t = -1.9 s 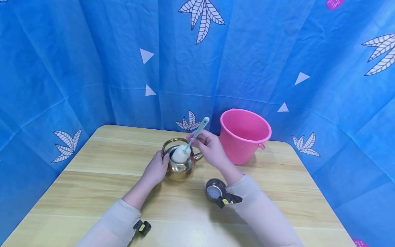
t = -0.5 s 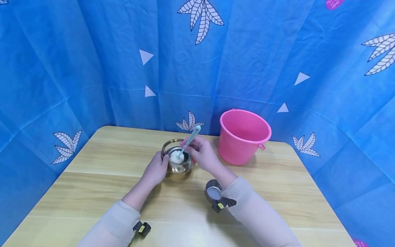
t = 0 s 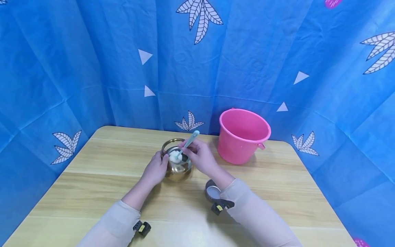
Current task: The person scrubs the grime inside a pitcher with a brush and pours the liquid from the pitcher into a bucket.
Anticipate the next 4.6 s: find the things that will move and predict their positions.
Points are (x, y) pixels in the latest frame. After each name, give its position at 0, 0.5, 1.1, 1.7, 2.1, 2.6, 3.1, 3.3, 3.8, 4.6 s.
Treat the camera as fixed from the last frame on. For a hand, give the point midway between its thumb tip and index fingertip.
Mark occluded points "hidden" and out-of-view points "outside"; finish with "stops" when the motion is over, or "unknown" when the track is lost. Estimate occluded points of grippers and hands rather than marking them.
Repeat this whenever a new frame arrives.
light blue sponge brush: (185, 147) (183, 148) (179, 152) (177, 155) (176, 155) (175, 154) (173, 154) (171, 153) (169, 153) (167, 150)
right hand: (178, 148) (176, 151) (173, 155) (172, 156) (170, 157) (170, 154) (167, 154) (166, 155) (164, 155) (161, 154)

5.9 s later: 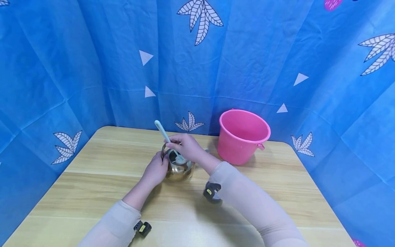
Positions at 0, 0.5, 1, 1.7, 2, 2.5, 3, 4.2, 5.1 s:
light blue sponge brush: (169, 143) (172, 139) (174, 137) (177, 137) (179, 137) (182, 138) (185, 139) (188, 142) (188, 143)
right hand: (162, 145) (164, 141) (167, 139) (171, 139) (172, 138) (175, 138) (179, 138) (183, 139) (183, 141)

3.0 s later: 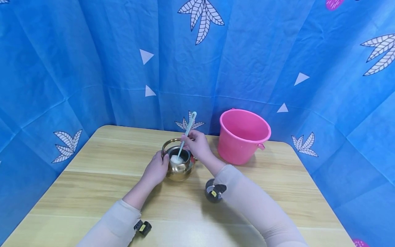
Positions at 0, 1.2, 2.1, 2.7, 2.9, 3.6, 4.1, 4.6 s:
light blue sponge brush: (185, 139) (188, 142) (188, 143) (186, 145) (186, 146) (182, 149) (179, 151) (176, 153)
right hand: (179, 137) (183, 139) (183, 141) (180, 143) (178, 144) (175, 148) (173, 152) (171, 155)

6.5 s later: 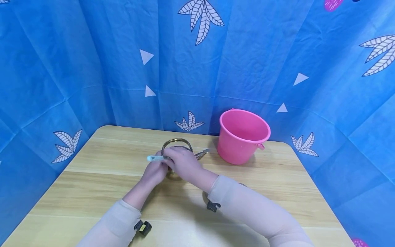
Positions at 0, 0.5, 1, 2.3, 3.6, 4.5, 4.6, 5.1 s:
light blue sponge brush: (164, 158) (162, 157) (162, 153) (172, 140) (180, 137) (185, 138) stops
right hand: (161, 160) (159, 160) (160, 157) (165, 143) (174, 138) (179, 137) (179, 137) (182, 137)

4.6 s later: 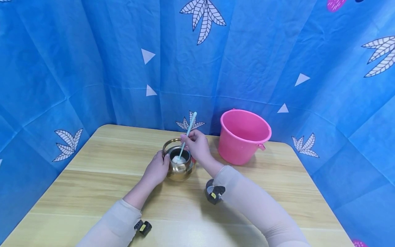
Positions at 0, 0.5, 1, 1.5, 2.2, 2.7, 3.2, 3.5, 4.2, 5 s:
light blue sponge brush: (186, 139) (188, 139) (190, 141) (190, 142) (192, 143) (191, 144) (189, 145) (187, 146) (183, 149) (179, 152)
right hand: (180, 137) (183, 137) (185, 138) (185, 138) (186, 139) (185, 141) (182, 144) (180, 145) (176, 149) (174, 154)

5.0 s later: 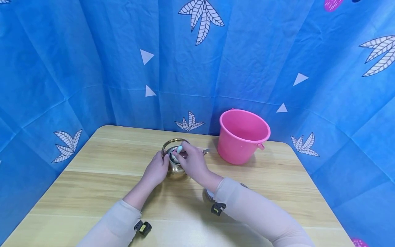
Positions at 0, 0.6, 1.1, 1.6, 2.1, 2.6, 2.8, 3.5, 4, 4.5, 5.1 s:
light blue sponge brush: (178, 152) (175, 153) (172, 155) (171, 155) (169, 152) (169, 150) (169, 148) (171, 143) (176, 141) (178, 139) (181, 138)
right hand: (173, 154) (171, 154) (167, 156) (167, 157) (167, 156) (165, 154) (165, 153) (166, 148) (170, 144) (172, 142) (175, 140)

